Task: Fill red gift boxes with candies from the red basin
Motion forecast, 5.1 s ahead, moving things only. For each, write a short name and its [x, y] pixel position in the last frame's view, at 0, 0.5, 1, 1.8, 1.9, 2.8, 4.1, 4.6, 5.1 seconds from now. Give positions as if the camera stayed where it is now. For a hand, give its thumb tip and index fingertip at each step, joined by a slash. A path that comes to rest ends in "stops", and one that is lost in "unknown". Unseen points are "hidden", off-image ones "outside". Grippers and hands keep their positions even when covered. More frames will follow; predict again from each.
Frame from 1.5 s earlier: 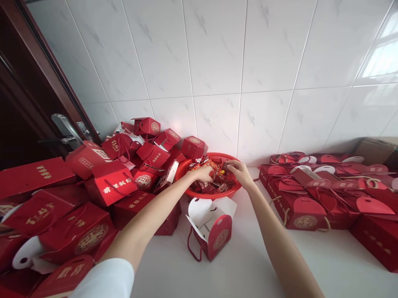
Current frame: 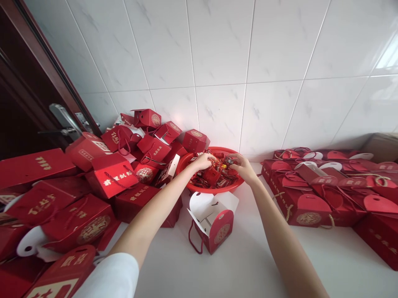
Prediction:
handful of wrapped candies: hidden hidden hidden [217, 161] [217, 161] [201, 161] [205, 162] [203, 160] [202, 160]
left hand: [211, 166]/[218, 162] [214, 172]/[221, 164] [214, 164]/[219, 164] [221, 157]/[221, 155] [221, 160]/[220, 154] [207, 161]/[205, 162] [217, 165]/[214, 162] [212, 161]/[209, 161] [212, 161]/[209, 159]
right hand: [231, 165]/[227, 156] [229, 166]/[226, 159] [227, 166]/[226, 164] [223, 163]/[223, 163] [221, 162]/[222, 162] [222, 163]/[220, 163] [212, 161]/[215, 164] [220, 181]/[217, 179] [226, 185]/[226, 184]

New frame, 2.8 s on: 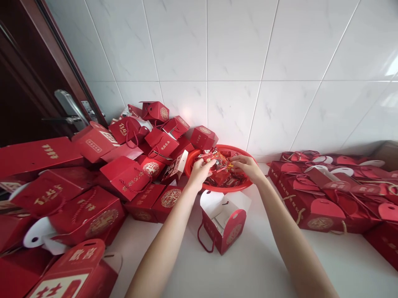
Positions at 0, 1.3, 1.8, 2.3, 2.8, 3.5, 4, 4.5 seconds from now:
handful of wrapped candies: [211, 158] [215, 160] [213, 158] [213, 157] [219, 154] [225, 160] stops
long red wrapped candy: hidden hidden hidden hidden [245, 161] [252, 164] [253, 161] [250, 157]
left hand: [218, 159]/[215, 160] [228, 163]/[224, 161] [223, 159]/[219, 159] [223, 159]/[219, 157] [224, 152]/[224, 154] [234, 159]/[232, 166] [238, 163]/[243, 163] [235, 162]/[237, 164]
right hand: [232, 162]/[229, 162] [224, 159]/[225, 162] [228, 180]/[225, 178] [234, 184]/[235, 183] [243, 165]/[243, 161] [248, 167]/[246, 163] [249, 166]/[249, 154] [246, 163]/[251, 145]

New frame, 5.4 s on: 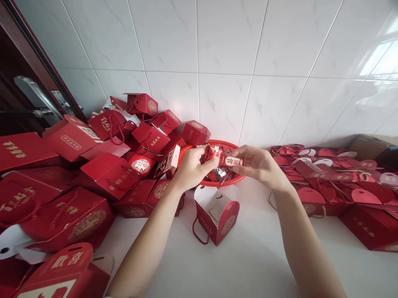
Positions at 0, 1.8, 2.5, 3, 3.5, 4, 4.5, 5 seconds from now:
handful of wrapped candies: [214, 156] [200, 146] [215, 157] [215, 157] [216, 157] [212, 158] [210, 160] [213, 162]
long red wrapped candy: [234, 161] [211, 218] hidden hidden hidden hidden hidden hidden
left hand: [220, 158]/[219, 160] [210, 149]/[207, 149] [225, 161]/[222, 159] [227, 161]/[224, 159] [226, 161]/[223, 158] [223, 160]/[221, 159] [223, 167]/[217, 167] [225, 176]/[215, 175]
right hand: [231, 168]/[231, 159] [216, 179]/[214, 178] [223, 169]/[218, 160] [223, 170]/[218, 161] [222, 170]/[218, 162] [222, 173]/[218, 162] [219, 178]/[218, 171] [222, 167]/[225, 164]

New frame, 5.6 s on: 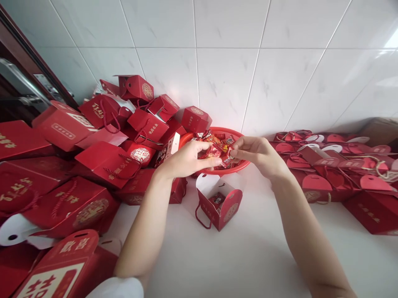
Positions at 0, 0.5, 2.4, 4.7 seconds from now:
red gift box with rope handle: [219, 202] [219, 202] [245, 222] [238, 218]
handful of wrapped candies: [217, 152] [221, 142] hidden [243, 209]
left hand: [225, 161]/[213, 164] [230, 143]/[230, 148] [236, 199]/[249, 206] [232, 208]/[225, 194]
right hand: [229, 155]/[234, 156] [220, 154]/[225, 149] [252, 233]/[253, 243] [252, 211]/[259, 210]

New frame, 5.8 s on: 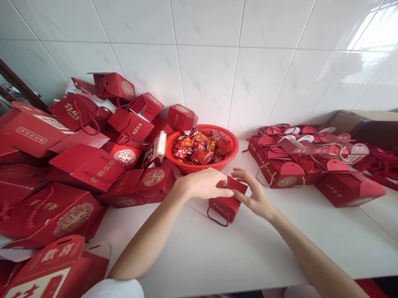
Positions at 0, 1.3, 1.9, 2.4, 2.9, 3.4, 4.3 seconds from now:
red gift box with rope handle: [226, 199] [333, 201] [331, 192] [324, 192] stops
red gift box with gold emblem: [182, 118] [182, 118] [182, 118] [182, 118] [182, 118] [179, 118] [217, 142]
left hand: [233, 193]/[222, 192] [253, 200]/[256, 177] [257, 205]/[260, 196] unknown
right hand: [231, 188]/[230, 177] [321, 195]/[331, 186] [313, 180]/[328, 169] [229, 168]/[227, 155] [204, 151]/[201, 144] [205, 151]/[203, 146] [227, 126]/[235, 141]

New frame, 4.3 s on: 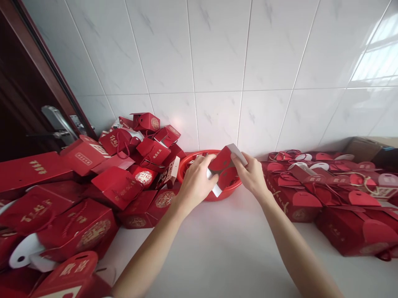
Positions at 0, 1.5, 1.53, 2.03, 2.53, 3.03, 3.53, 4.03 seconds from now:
red gift box with gold emblem: [224, 168] [211, 229] [212, 229] [211, 226] [210, 217] stops
left hand: [214, 172]/[217, 158] [203, 210]/[203, 214] [205, 211]/[202, 215] [195, 229]/[203, 206] [207, 200]/[210, 195] [201, 164]/[204, 162] unknown
right hand: [233, 154]/[241, 168] [230, 222]/[214, 206] [229, 225]/[215, 205] [225, 239]/[219, 211] [220, 235]/[216, 219] [228, 165]/[226, 163] [227, 158]/[227, 158] [228, 157]/[228, 158]

